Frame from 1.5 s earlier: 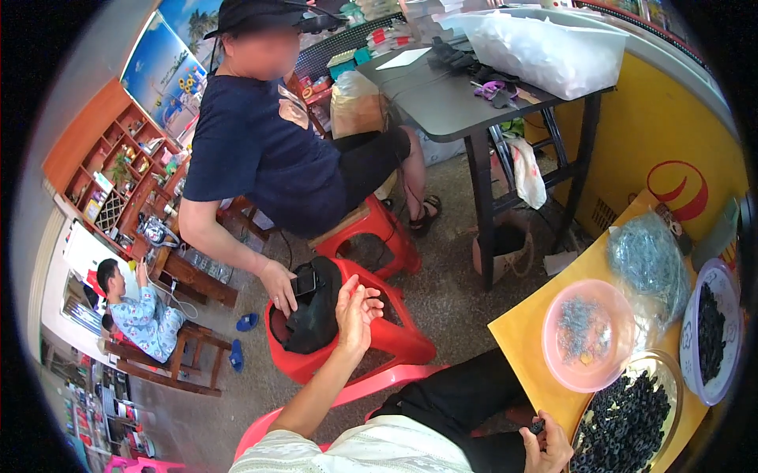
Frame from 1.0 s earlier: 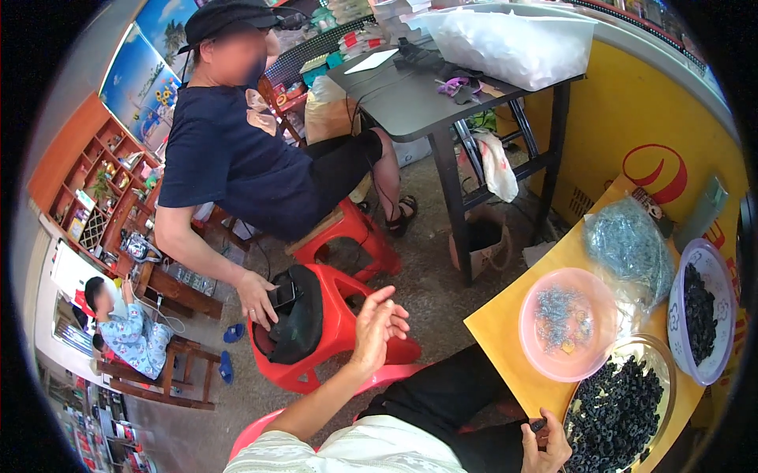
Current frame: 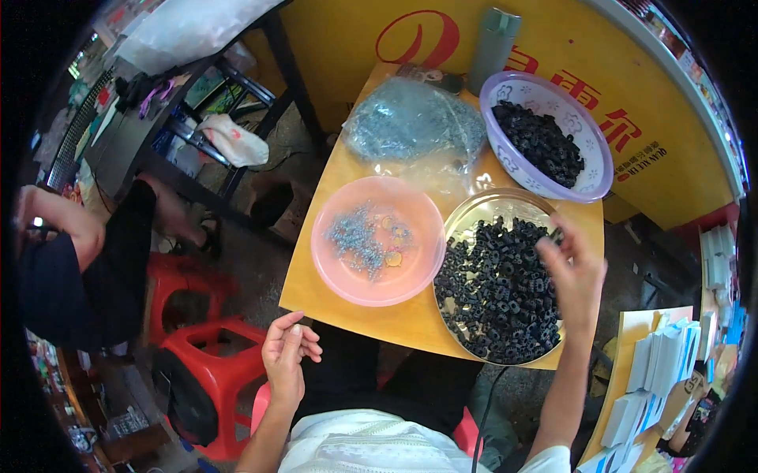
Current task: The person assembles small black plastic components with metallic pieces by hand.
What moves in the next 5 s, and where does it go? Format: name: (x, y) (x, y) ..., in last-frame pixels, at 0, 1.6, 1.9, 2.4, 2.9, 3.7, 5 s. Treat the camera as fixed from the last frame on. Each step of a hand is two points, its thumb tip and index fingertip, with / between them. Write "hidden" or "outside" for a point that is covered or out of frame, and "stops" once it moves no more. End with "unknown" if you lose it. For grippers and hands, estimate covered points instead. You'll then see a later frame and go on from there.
left hand: (295, 327)/(300, 315) (343, 346)/(355, 336) unknown
right hand: (541, 244)/(552, 222) (476, 255)/(471, 232) (477, 254)/(474, 229) (482, 265)/(476, 239) (474, 258)/(478, 236) (512, 241)/(504, 225) (505, 248)/(497, 224)

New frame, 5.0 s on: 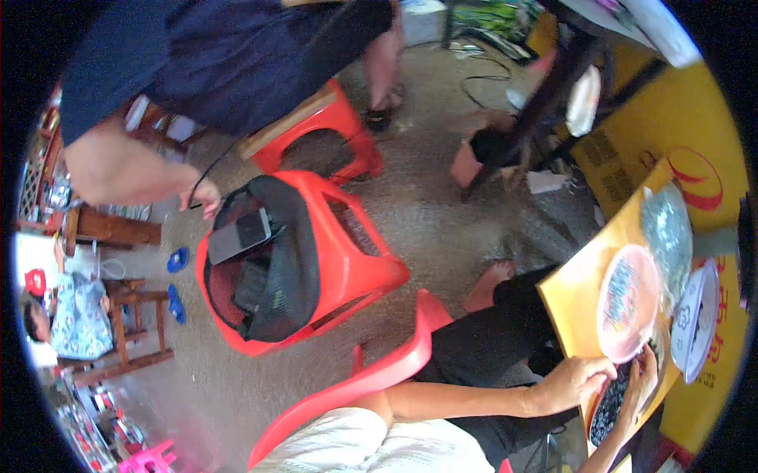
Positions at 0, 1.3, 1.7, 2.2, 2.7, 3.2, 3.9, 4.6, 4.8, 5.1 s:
black plastic cord-lock housing: hidden hidden hidden hidden hidden (624, 383) (590, 368) stops
left hand: (601, 379)/(611, 373) (583, 375)/(592, 374) (583, 376)/(595, 374) (585, 377)/(593, 375) (586, 378)/(593, 376) (615, 389)/(626, 372) (587, 374)/(592, 362) (588, 370)/(595, 358) (589, 374)/(593, 363) (587, 373)/(593, 364)
right hand: (637, 362)/(645, 343) (622, 396)/(631, 389) (630, 376)/(638, 369) (627, 370)/(634, 368) (628, 367)/(636, 364) (623, 392)/(626, 381) (612, 326)/(618, 317) (617, 323)/(619, 317) (621, 326)/(622, 317) (629, 329)/(628, 320)

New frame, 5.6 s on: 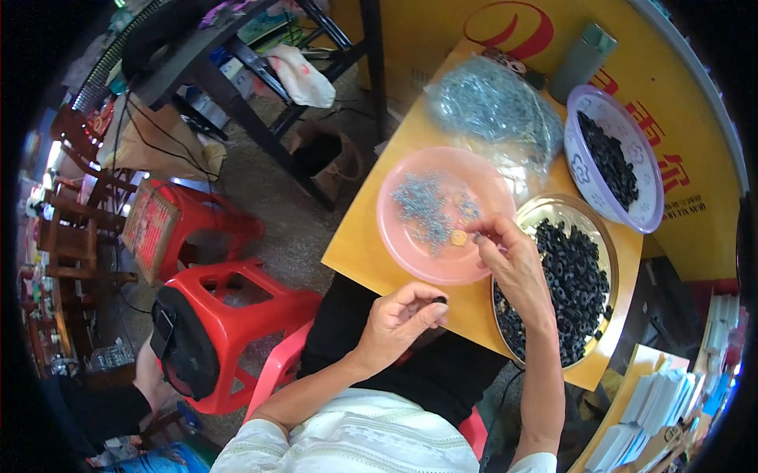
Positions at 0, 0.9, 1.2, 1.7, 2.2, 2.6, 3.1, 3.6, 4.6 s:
small metal spring: (474, 235) (462, 257) (464, 252) (476, 274) (470, 286) (503, 314) (522, 340) (521, 335) (522, 310)
left hand: (437, 310)/(443, 299) (451, 262)/(453, 252) (451, 247)/(450, 253) (462, 255)/(460, 259) (461, 251)/(453, 267) (483, 306)/(487, 300) (517, 323)/(512, 328) (506, 332)/(514, 321) (492, 265)/(467, 286)
right hand: (480, 240)/(472, 232) (471, 264)/(473, 244) (476, 266)/(481, 242) (506, 277)/(485, 255) (487, 307)/(496, 287) (518, 328)/(530, 313) (538, 353)/(534, 330) (544, 329)/(529, 315) (518, 318)/(529, 301)

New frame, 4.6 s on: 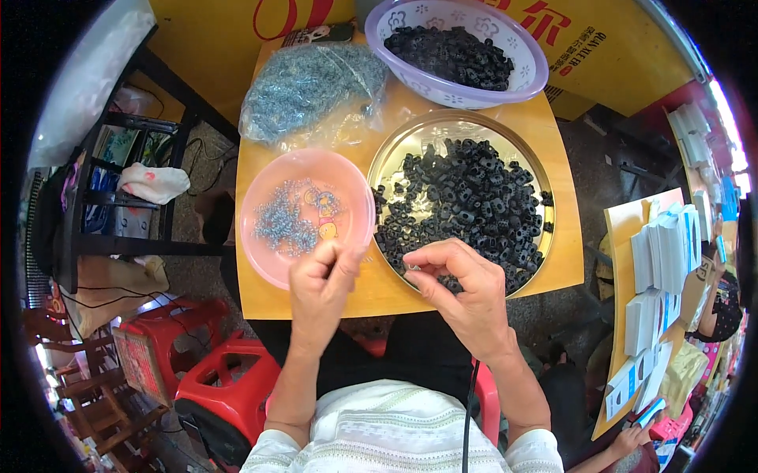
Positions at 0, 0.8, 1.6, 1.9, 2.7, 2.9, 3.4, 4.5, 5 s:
black plastic cord-lock housing: hidden (397, 285) (405, 305) (407, 302) (406, 292) (407, 290) (406, 287) (413, 296) (411, 294)
small metal spring: (412, 268) (424, 287) hidden hidden hidden hidden hidden hidden hidden
left hand: (358, 243)/(351, 275) (399, 292)/(387, 228) (401, 314)/(398, 278) (407, 309)/(400, 275) (402, 297)/(408, 284) (404, 295)/(410, 284) (404, 294)/(411, 280) (411, 306)/(413, 288) (408, 302)/(413, 286)
right hand: (415, 277)/(413, 257) (428, 292)/(427, 277) (424, 315)/(423, 297) (423, 320)/(422, 294) (449, 274)/(449, 254) (449, 272)/(450, 257) (446, 269)/(446, 259) (432, 293)/(426, 284) (429, 293)/(425, 280)

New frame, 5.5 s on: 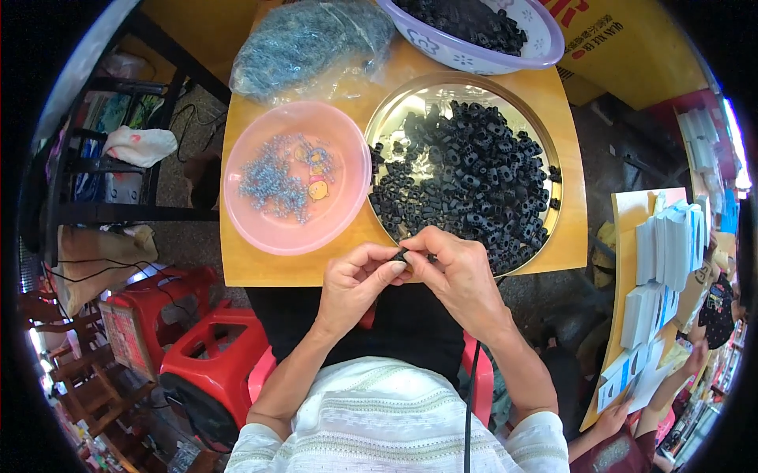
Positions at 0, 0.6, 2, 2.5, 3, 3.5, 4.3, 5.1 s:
black plastic cord-lock housing: hidden hidden hidden (439, 162) (394, 278) (372, 282) (334, 261) (382, 303)
small metal spring: hidden hidden hidden hidden hidden hidden (348, 260) (390, 303)
left hand: (396, 265)/(402, 252) (395, 260)/(400, 255) (435, 152)/(436, 145) (436, 174)/(439, 158) (394, 288)/(398, 267) (373, 290)/(373, 277) (327, 269)/(330, 249) (379, 310)/(389, 298)
right hand: (409, 257)/(414, 251) (404, 275)/(408, 246) (486, 252)/(491, 222) (478, 260)/(477, 241) (390, 212)/(383, 191) (340, 180)/(345, 171) (363, 267)/(369, 257) (391, 307)/(396, 286)

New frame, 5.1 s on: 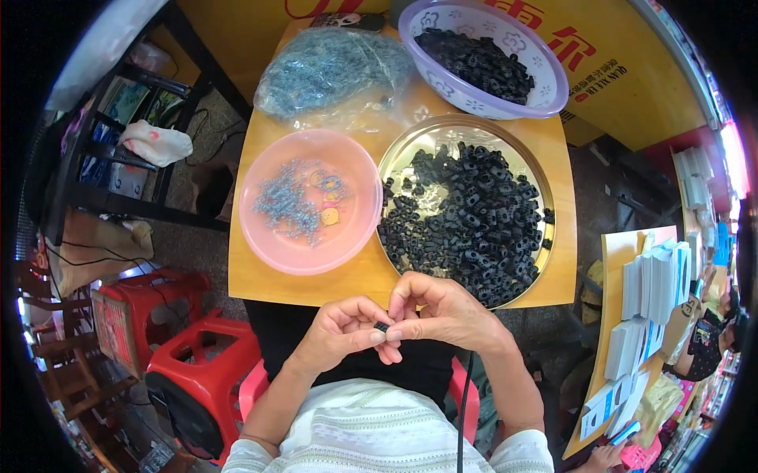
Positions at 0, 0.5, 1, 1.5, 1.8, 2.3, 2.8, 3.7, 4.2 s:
black plastic cord-lock housing: (381, 328) (398, 323) (388, 314) (391, 284) (397, 290) (401, 287) stops
small metal spring: (390, 328) (401, 325) (392, 314) (394, 283) hidden hidden hidden hidden hidden
black plastic cord-lock plunger: hidden hidden (406, 209) (410, 279) (407, 286) (408, 283) stops
left hand: (378, 333)/(388, 323) (392, 332)/(400, 319) (382, 320)/(386, 308) (385, 293)/(391, 276) (391, 299)/(397, 281) (397, 293)/(403, 282) (397, 287)/(404, 280) stops
right hand: (391, 332)/(396, 312) (426, 199)/(424, 189) (414, 215)/(411, 204) (419, 283)/(410, 268) (419, 286)/(408, 277) (414, 286)/(412, 284) (412, 285)/(417, 279) (408, 294)/(412, 274) (405, 298)/(410, 274)

